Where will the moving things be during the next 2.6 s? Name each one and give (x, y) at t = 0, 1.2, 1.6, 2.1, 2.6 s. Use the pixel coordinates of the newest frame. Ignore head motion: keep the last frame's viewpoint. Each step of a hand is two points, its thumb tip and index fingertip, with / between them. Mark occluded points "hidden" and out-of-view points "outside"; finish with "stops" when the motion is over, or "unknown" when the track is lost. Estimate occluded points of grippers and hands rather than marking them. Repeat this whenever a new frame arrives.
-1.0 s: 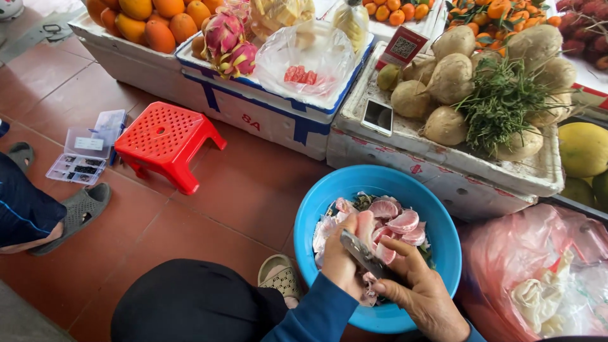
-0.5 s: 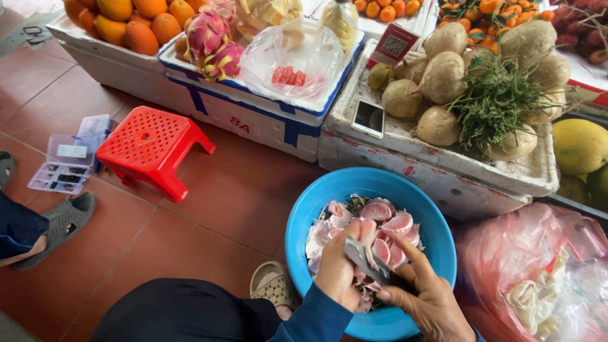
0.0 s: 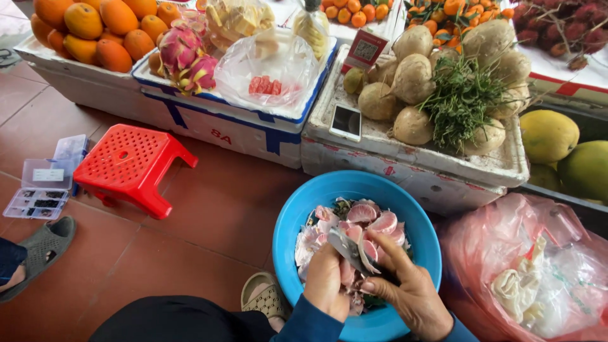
dark-bladed knife: (353, 254) (408, 253) (408, 255) (403, 247) (357, 306)
pink pomelo segment: (350, 249) (361, 273) (361, 277) (367, 259) (322, 243)
left hand: (357, 228)/(350, 264) (372, 250)/(378, 239) (377, 257)/(376, 249) (380, 261)/(376, 247) (287, 224)/(326, 217)
right hand: (366, 283)/(372, 232) (422, 259)/(403, 244) (423, 265)/(399, 253) (416, 256)/(394, 239) (357, 288)/(362, 276)

